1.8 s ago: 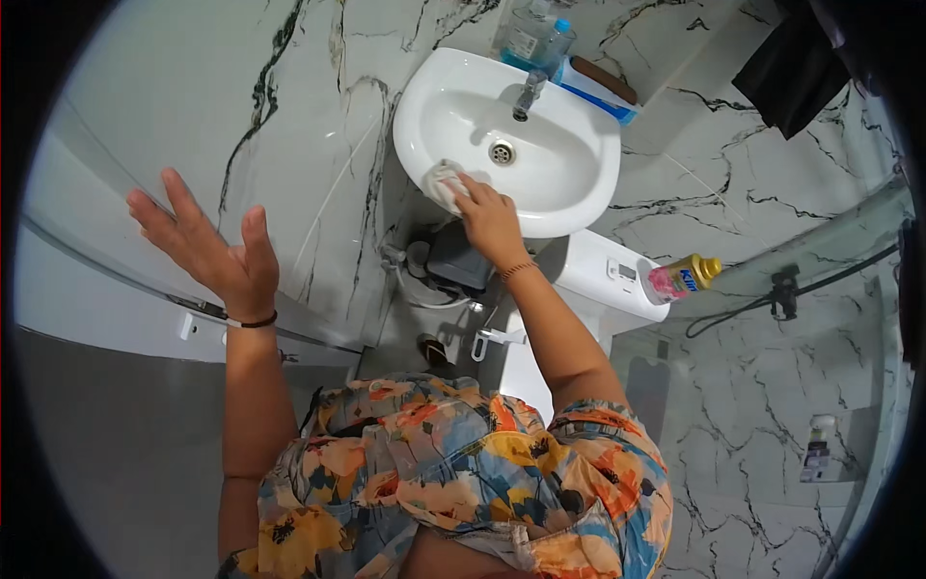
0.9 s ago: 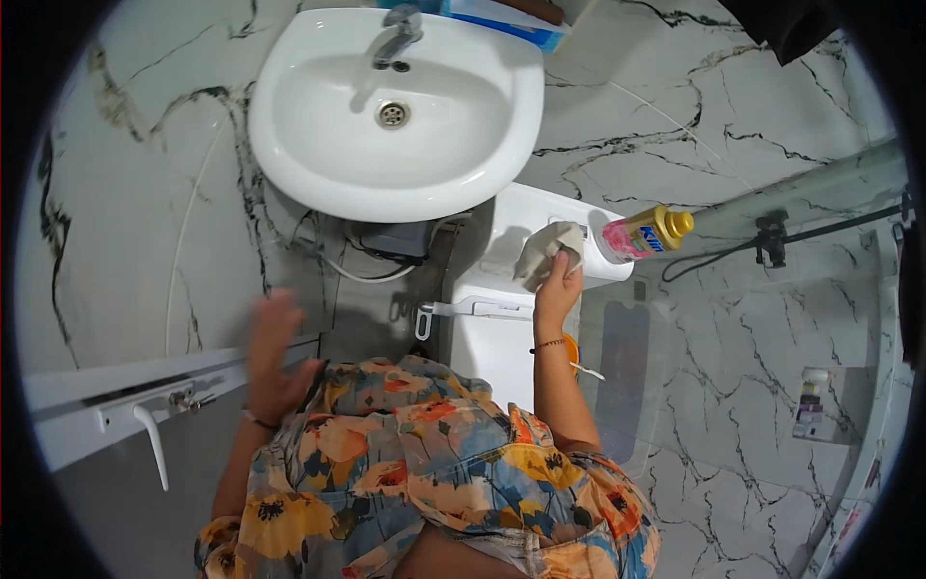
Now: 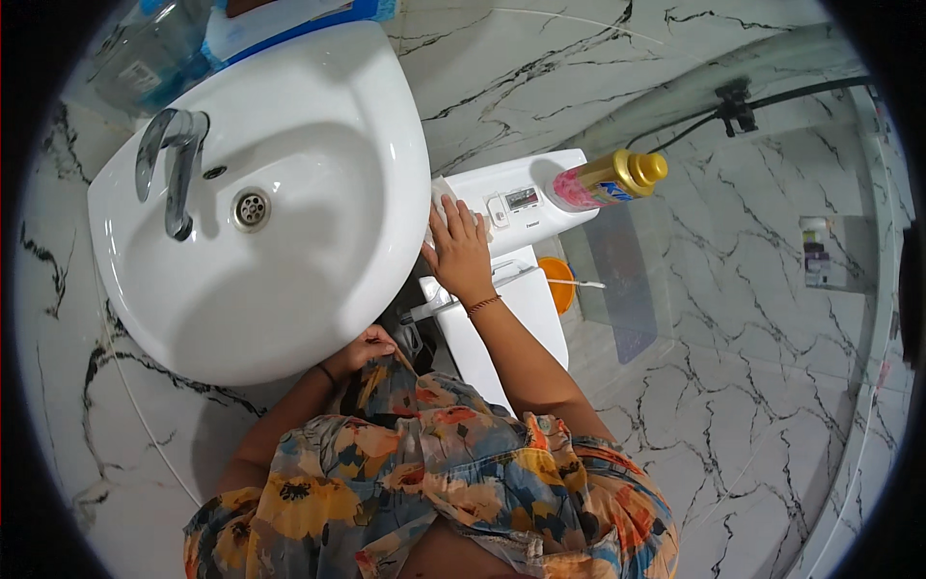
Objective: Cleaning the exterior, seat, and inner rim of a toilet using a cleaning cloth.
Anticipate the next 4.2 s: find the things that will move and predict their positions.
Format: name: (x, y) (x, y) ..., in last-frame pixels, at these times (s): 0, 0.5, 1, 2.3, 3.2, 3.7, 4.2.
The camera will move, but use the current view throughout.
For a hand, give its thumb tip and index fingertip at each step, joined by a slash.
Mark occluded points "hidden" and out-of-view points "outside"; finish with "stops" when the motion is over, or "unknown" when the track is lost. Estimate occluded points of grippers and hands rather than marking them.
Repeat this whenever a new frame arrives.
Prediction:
off-white cleaning cloth: (443, 198) (428, 221) (523, 340) (484, 293) (537, 373) (459, 330) (503, 288)
left hand: (392, 348)/(394, 349) (405, 308)/(405, 305) (447, 196)/(445, 176) (437, 199)/(438, 173) stops
right hand: (420, 245)/(432, 204) (426, 252)/(429, 221) (524, 350)/(525, 341) (482, 306)/(472, 291) (525, 385)/(537, 370) (459, 349)/(454, 333) (490, 304)/(494, 287)

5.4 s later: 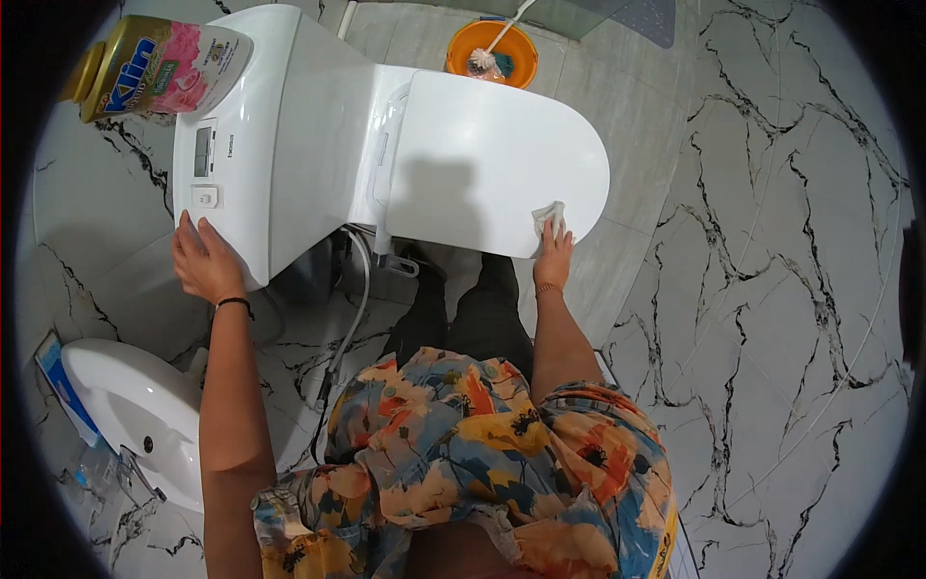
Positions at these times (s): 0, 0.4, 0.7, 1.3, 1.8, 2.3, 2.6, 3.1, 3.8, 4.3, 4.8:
off-white cleaning cloth: (550, 220) (451, 212) (594, 179) (406, 88) (377, 162) (386, 179) (231, 165) (250, 185) (252, 205) (198, 174) (194, 172)
left hand: (201, 221)/(183, 212) (203, 219)/(185, 210) (204, 227)/(187, 216) (212, 228)/(192, 216) (218, 229)/(194, 219) (227, 215)/(202, 206) (228, 203)/(205, 195) (214, 218)/(191, 210) (197, 239)/(173, 233) (193, 239)/(168, 239) unknown
right hand: (545, 250)/(541, 220) (472, 232)/(453, 220) (586, 197)/(593, 175) (416, 101)/(402, 88) (377, 185)/(378, 178) (389, 163)/(377, 149) (273, 154)/(223, 154) (289, 200)/(246, 202) (272, 233)/(243, 235) (212, 160)/(192, 162) (209, 159)/(195, 168)

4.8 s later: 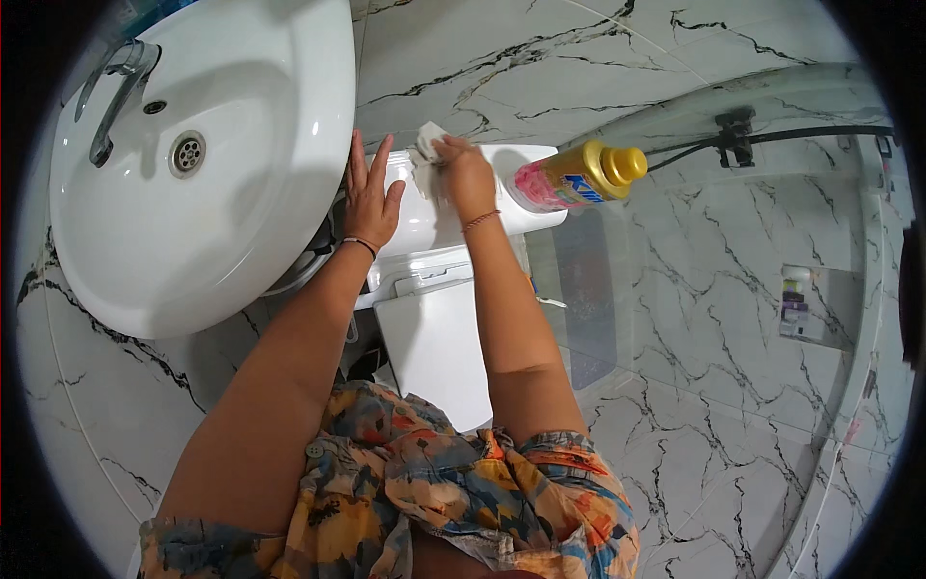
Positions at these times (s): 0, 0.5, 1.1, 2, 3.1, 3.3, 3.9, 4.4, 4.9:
off-white cleaning cloth: (430, 145) (425, 213) (494, 219) (445, 234) (458, 221) (465, 217) (490, 218) (475, 224) (457, 231)
right hand: (443, 162)/(434, 144) (399, 229)/(392, 207) (460, 243)/(451, 212) (429, 264)/(421, 237) (465, 251)/(469, 215) (468, 245)/(466, 211) (491, 246)/(499, 208) (479, 254)/(485, 216) (472, 255)/(473, 221)

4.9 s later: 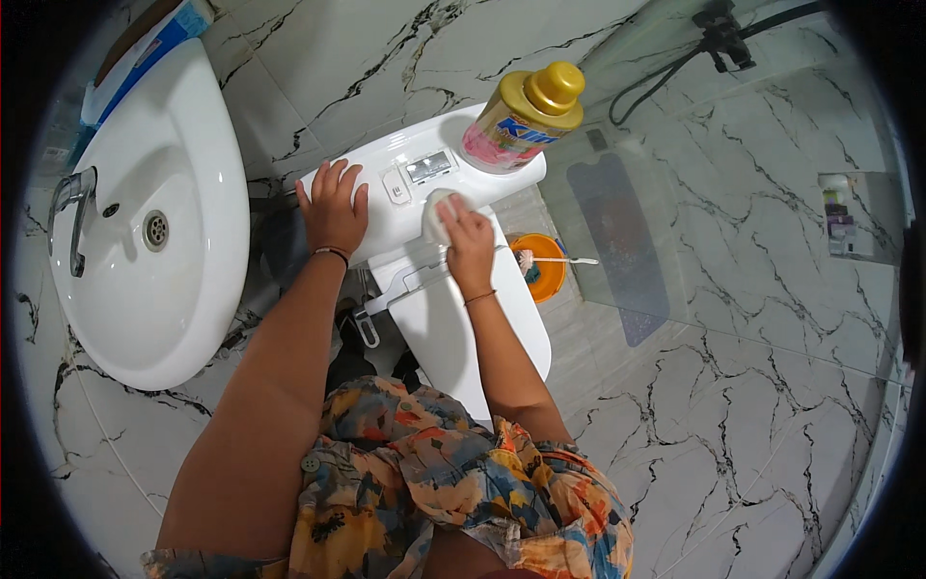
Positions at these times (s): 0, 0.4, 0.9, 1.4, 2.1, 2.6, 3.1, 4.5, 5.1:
off-white cleaning cloth: (438, 216) (463, 212) (490, 199) (477, 204) (430, 204) (416, 217) (403, 328) (343, 179) (340, 175)
right hand: (463, 237)/(449, 201) (475, 236)/(481, 197) (489, 216)/(511, 184) (469, 217)/(497, 193) (429, 236)/(436, 192) (433, 242)/(424, 203) (428, 319)/(417, 300) (460, 338)/(455, 320) (471, 350)/(467, 333)

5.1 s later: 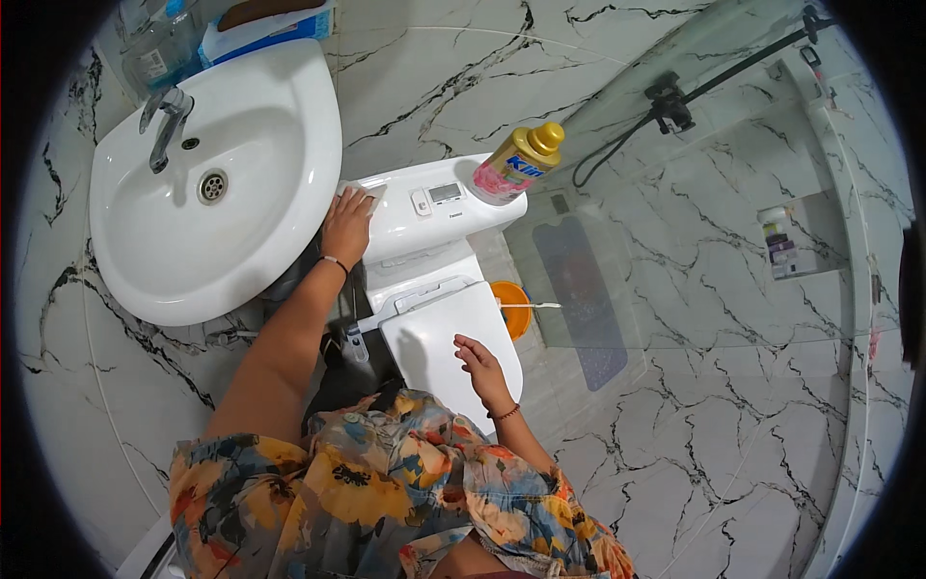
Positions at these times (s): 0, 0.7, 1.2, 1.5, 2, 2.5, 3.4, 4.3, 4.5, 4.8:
off-white cleaning cloth: (363, 194) (442, 286) (406, 159) (410, 166) (414, 163) (388, 171) (384, 175) (394, 181) (391, 185) (398, 210)
left hand: (367, 215)/(369, 197) (422, 240)/(413, 211) (398, 210)/(379, 183) (401, 210)/(379, 185) (400, 213)/(376, 185) (398, 216)/(373, 186) (401, 219)/(380, 175) (375, 215)/(365, 175) (371, 207)/(358, 170) (389, 214)/(377, 177)
right hand: (461, 349)/(456, 338) (461, 282)/(447, 277) (417, 167)/(421, 150) (418, 175)/(415, 166) (417, 171)/(418, 163) (399, 179)/(399, 167) (381, 196)/(375, 183) (372, 210)/(362, 196) (371, 224)/(364, 213) (391, 256)/(382, 243)

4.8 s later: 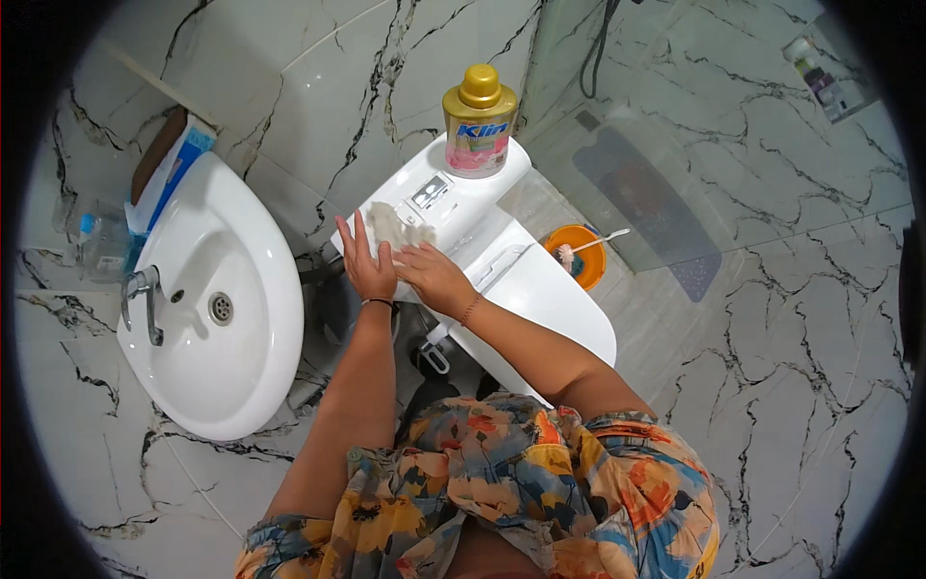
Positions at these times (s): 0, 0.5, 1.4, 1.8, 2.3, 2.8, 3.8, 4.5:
off-white cleaning cloth: (396, 232) (442, 216) (483, 207) (504, 201) (506, 197) (516, 168) (464, 237) (487, 216)
right hand: (412, 278)/(397, 271) (445, 241)/(445, 218) (462, 231)/(453, 213) (512, 184)/(517, 171) (507, 190)/(506, 175) (506, 175)/(501, 164) (442, 247)/(429, 231) (449, 221)/(442, 209)

